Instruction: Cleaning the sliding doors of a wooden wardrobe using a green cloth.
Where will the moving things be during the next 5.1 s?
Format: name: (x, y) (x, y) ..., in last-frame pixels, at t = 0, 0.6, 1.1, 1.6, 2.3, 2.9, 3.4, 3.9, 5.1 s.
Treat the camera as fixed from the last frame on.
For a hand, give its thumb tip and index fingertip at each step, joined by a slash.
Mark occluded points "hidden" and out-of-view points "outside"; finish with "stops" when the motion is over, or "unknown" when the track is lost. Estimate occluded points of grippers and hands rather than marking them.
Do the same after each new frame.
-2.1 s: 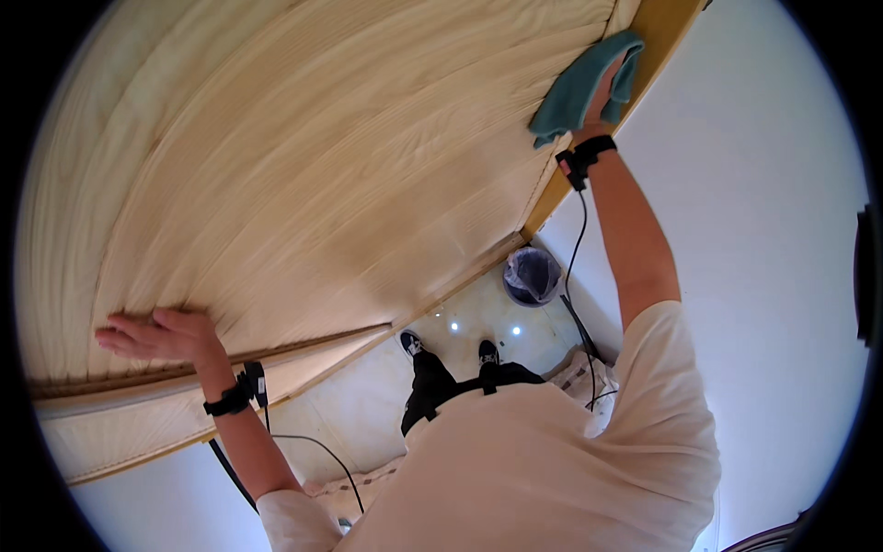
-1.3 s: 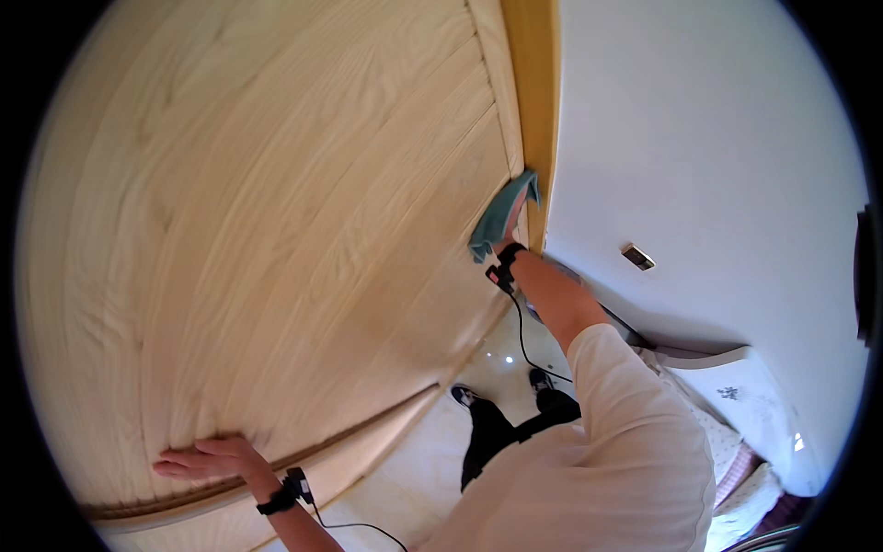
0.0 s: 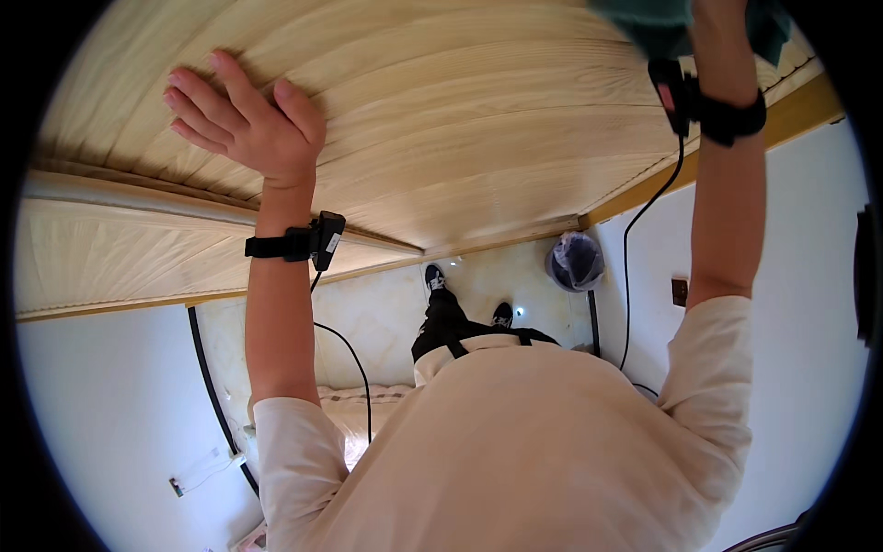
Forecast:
green cloth: (598, 124) (576, 71) (580, 100) (531, 154) hidden hidden hidden hidden hidden
left hand: (285, 73)/(217, 46) (277, 74)/(209, 49) (274, 80)/(206, 56) (253, 91)/(195, 70) (283, 85)/(235, 57) unknown

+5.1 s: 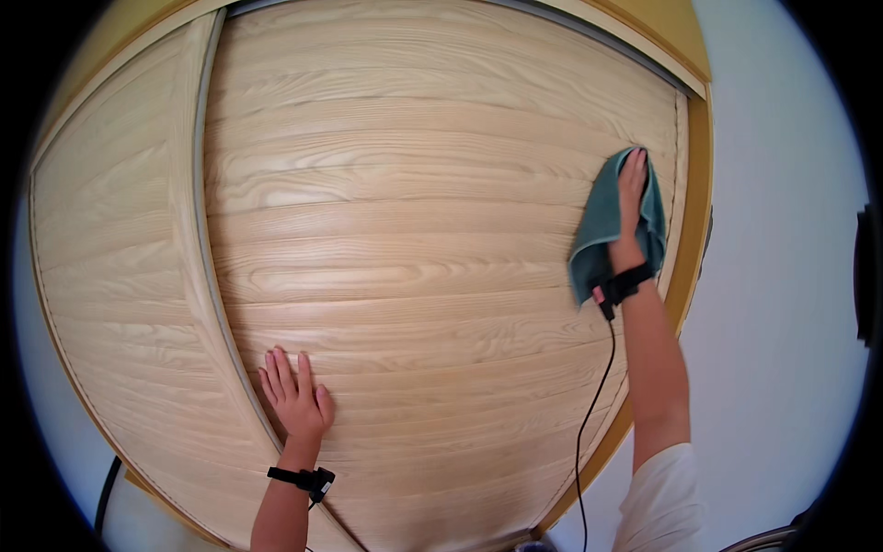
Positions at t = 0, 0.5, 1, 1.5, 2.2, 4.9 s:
green cloth: (613, 224) (584, 119) (382, 161) (422, 227) (388, 230) hidden
right hand: (610, 170)/(637, 145) (553, 60)/(584, 40) (346, 103)/(371, 50) (377, 243)/(340, 176) (342, 229)/(316, 154) unknown

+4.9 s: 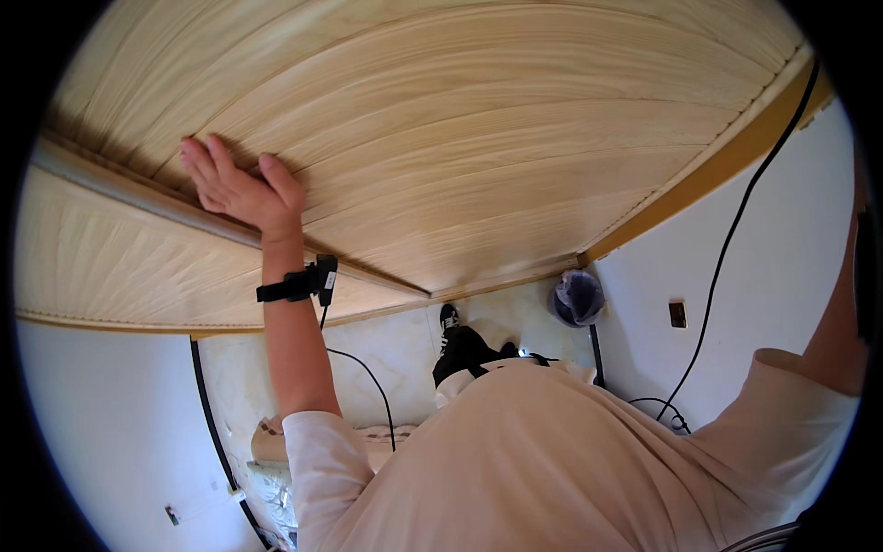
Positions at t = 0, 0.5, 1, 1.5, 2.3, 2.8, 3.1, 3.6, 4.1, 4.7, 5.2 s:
green cloth: hidden hidden hidden (632, 167) (526, 203) (605, 183) (551, 190) (382, 250) (483, 220) (511, 206) (463, 233)
left hand: (265, 145)/(207, 128) (273, 141)/(206, 124) (272, 149)/(204, 133) (286, 147)/(201, 132) (267, 149)/(185, 142) (276, 144)/(199, 130) (272, 148)/(197, 134) (269, 147)/(190, 137) (278, 147)/(199, 131) (288, 130)/(227, 106) (401, 280)/(404, 257)

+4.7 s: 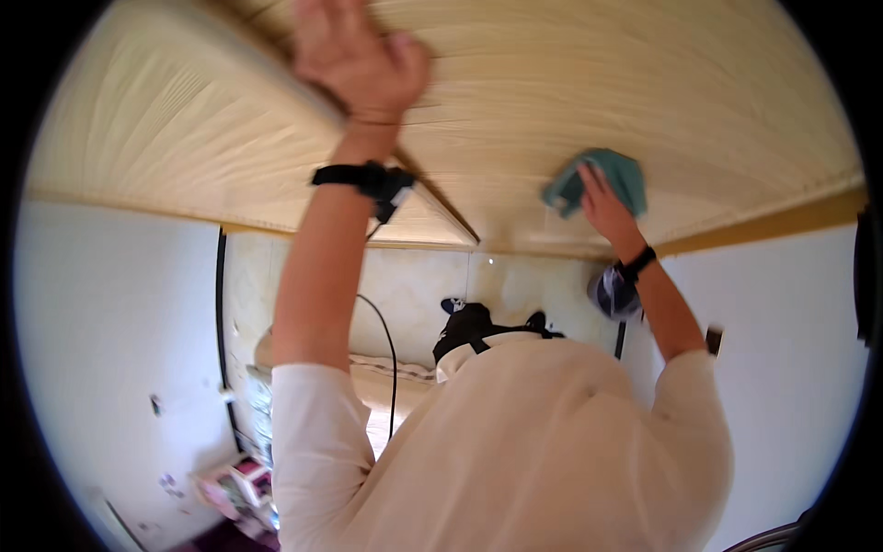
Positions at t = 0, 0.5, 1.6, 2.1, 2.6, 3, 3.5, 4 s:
green cloth: (599, 182) (554, 192) (299, 269) (216, 240) (192, 197) (251, 212) (256, 222) (231, 202)
left hand: (405, 24)/outside (471, 220)/(481, 198) (287, 260)/(290, 253) (208, 234)/(211, 228) (199, 180)/(203, 174) (258, 219)/(266, 217) (260, 231)/(267, 229) (195, 240)/(198, 239)
right hand: (590, 188)/(581, 161) (545, 182)/(558, 155) (323, 218)/(310, 227) (259, 202)/(245, 211) (232, 188)/(217, 183) (242, 218)/(240, 205) (264, 217)/(263, 204) (227, 227)/(235, 192)

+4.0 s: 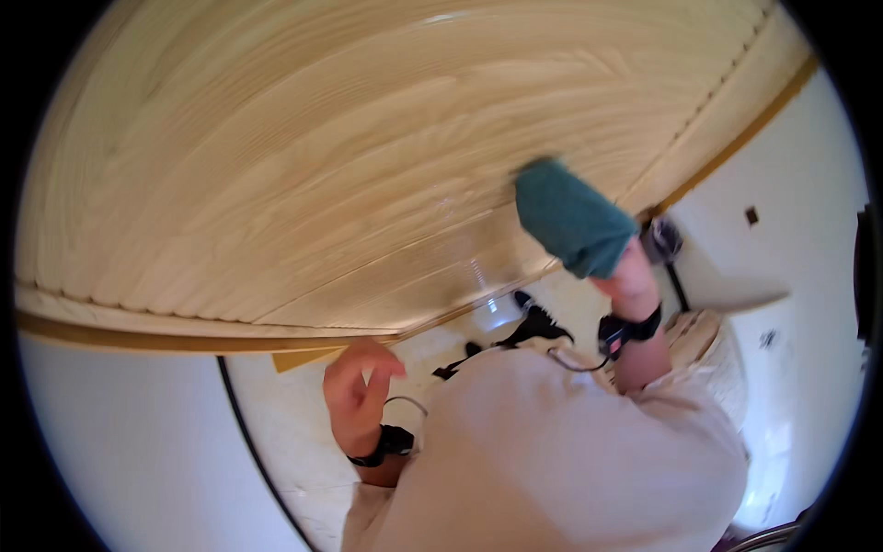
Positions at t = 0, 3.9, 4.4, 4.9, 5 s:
green cloth: (571, 218) hidden hidden (643, 253) (527, 316)
left hand: (400, 361)/(406, 357) (410, 461)/(395, 404) unknown

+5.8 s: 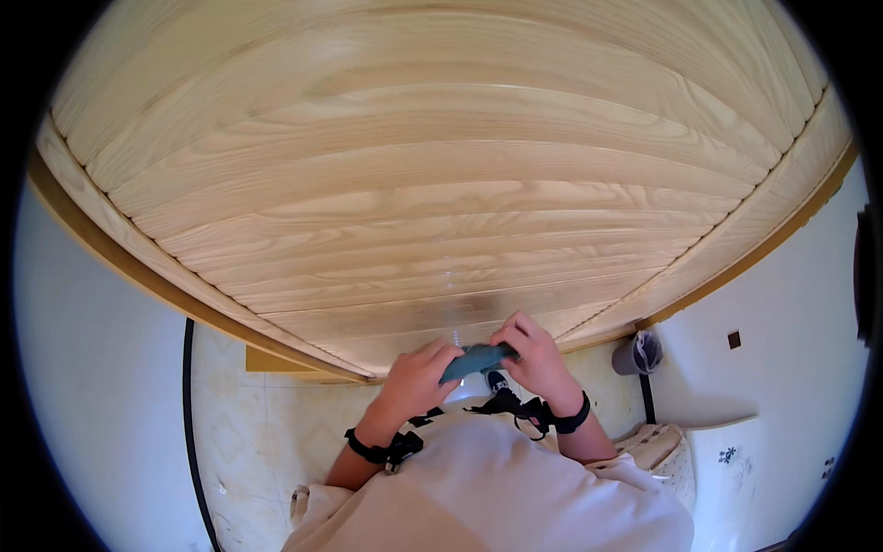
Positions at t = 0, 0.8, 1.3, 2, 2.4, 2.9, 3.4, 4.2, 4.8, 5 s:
green cloth: (476, 360) (484, 346) (463, 379) (496, 354) (511, 355) (477, 387) (536, 345) (572, 186) (626, 194) (674, 191)
left hand: (469, 374)/(462, 355) (467, 358)/(457, 355) (460, 378)/(470, 356) (505, 382)/(525, 349) (499, 387)/(547, 381) (456, 378)/(498, 360) (512, 375)/(540, 356) (231, 285)/(193, 283) (257, 275)/(208, 269) (260, 275)/(211, 267)
right hand: (503, 354)/(499, 338) (533, 340)/(551, 333) (484, 372)/(478, 354) (503, 340)/(514, 338) (505, 340)/(510, 308) (489, 372)/(487, 355) (550, 321)/(548, 320) (515, 207)/(558, 140) (626, 177)/(661, 141) (646, 177)/(671, 148)

